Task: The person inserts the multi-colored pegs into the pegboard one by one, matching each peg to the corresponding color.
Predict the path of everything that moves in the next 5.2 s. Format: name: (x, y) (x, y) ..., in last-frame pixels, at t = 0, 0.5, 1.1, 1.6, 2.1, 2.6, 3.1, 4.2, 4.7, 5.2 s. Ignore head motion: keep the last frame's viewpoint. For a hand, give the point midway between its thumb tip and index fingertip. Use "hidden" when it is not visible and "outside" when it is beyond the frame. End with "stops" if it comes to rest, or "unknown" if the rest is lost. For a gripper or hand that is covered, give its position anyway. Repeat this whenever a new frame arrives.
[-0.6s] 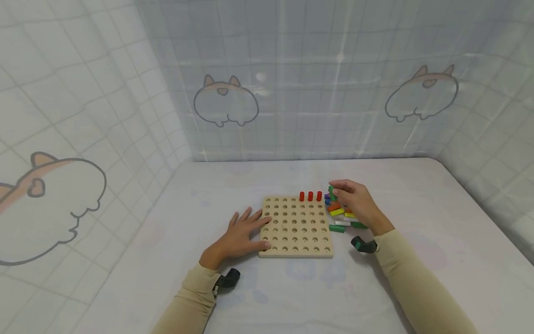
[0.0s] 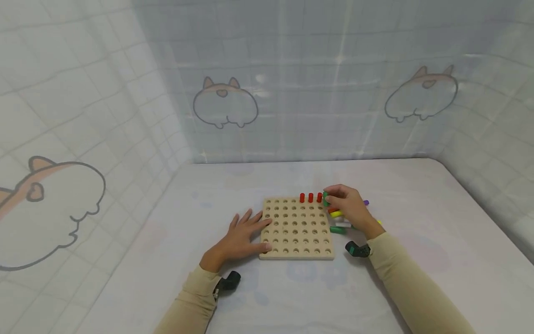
right hand: (319, 195) (317, 197) (314, 199) (315, 201) (314, 202) (314, 202) (322, 198) (356, 213) (358, 220) (354, 228)

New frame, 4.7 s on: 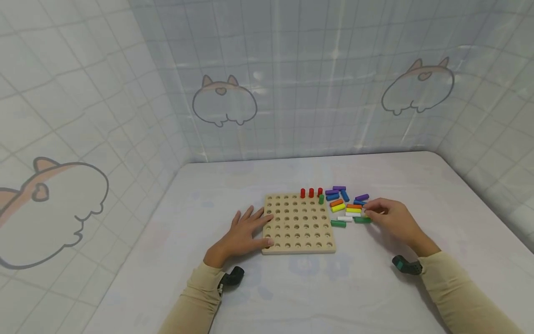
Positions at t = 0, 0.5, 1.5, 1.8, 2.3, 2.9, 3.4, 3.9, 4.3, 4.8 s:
green peg: (362, 220) (360, 220) (358, 215) (358, 207) (352, 198) (342, 192) (337, 190) (331, 187) (326, 184) (324, 182)
right hand: (359, 212) (356, 220) (355, 218) (353, 209) (345, 198) (335, 189) (330, 184) (324, 183) (321, 181) (317, 179)

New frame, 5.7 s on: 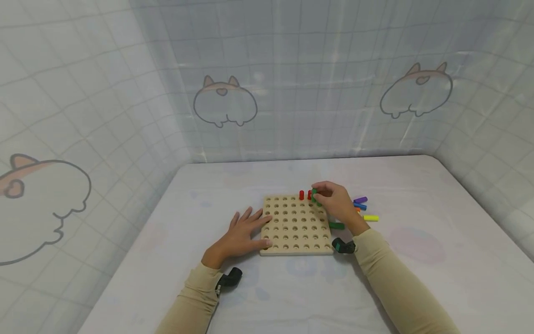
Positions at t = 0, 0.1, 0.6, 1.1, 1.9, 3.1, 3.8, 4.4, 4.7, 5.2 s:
green peg: (337, 225) (337, 225) (337, 225) (337, 225) (337, 225) (337, 225) (337, 225) (334, 223) (334, 224) (335, 212)
right hand: (306, 192) (306, 193) (305, 194) (304, 196) (303, 199) (326, 200) (335, 217) (330, 226) (329, 228) (332, 214)

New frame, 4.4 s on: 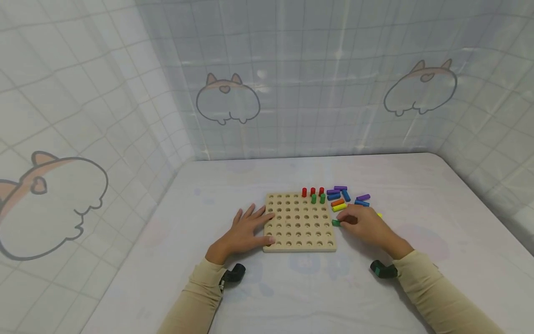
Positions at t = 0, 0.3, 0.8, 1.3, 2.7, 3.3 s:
green peg: (337, 223) (337, 223) (338, 211) (336, 195) (327, 179) (320, 180)
right hand: (333, 226) (332, 227) (335, 214) (331, 195) (321, 178) (314, 179)

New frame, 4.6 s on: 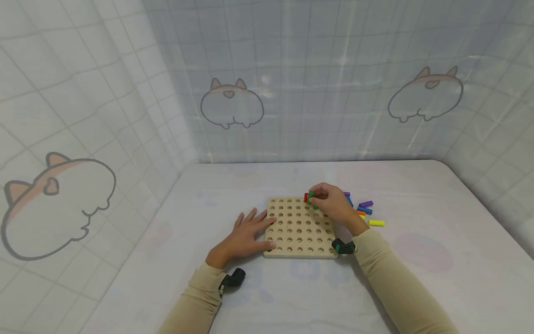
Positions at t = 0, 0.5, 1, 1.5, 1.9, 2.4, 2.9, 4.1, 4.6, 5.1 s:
yellow peg: (376, 223) (376, 223) (376, 223) (376, 223) (376, 223) (376, 223) (376, 223) (376, 222) (375, 222) (372, 209)
right hand: (302, 197) (300, 201) (300, 202) (300, 202) (309, 195) (333, 195) (362, 201) (369, 224) (368, 223) (367, 211)

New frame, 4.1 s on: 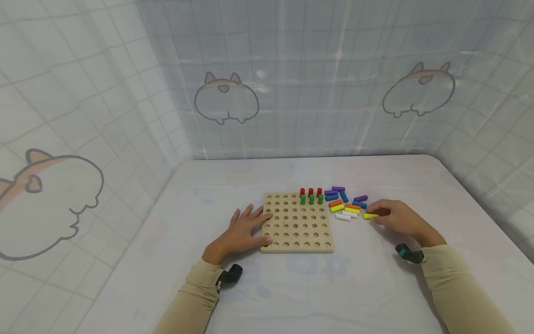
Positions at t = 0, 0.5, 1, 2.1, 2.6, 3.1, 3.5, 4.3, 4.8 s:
yellow peg: (370, 216) (370, 216) (367, 203) (348, 191) (340, 191) (330, 196) (327, 200) stops
right hand: (363, 217) (363, 217) (361, 205) (340, 187) (331, 188) (324, 193) (320, 198) stops

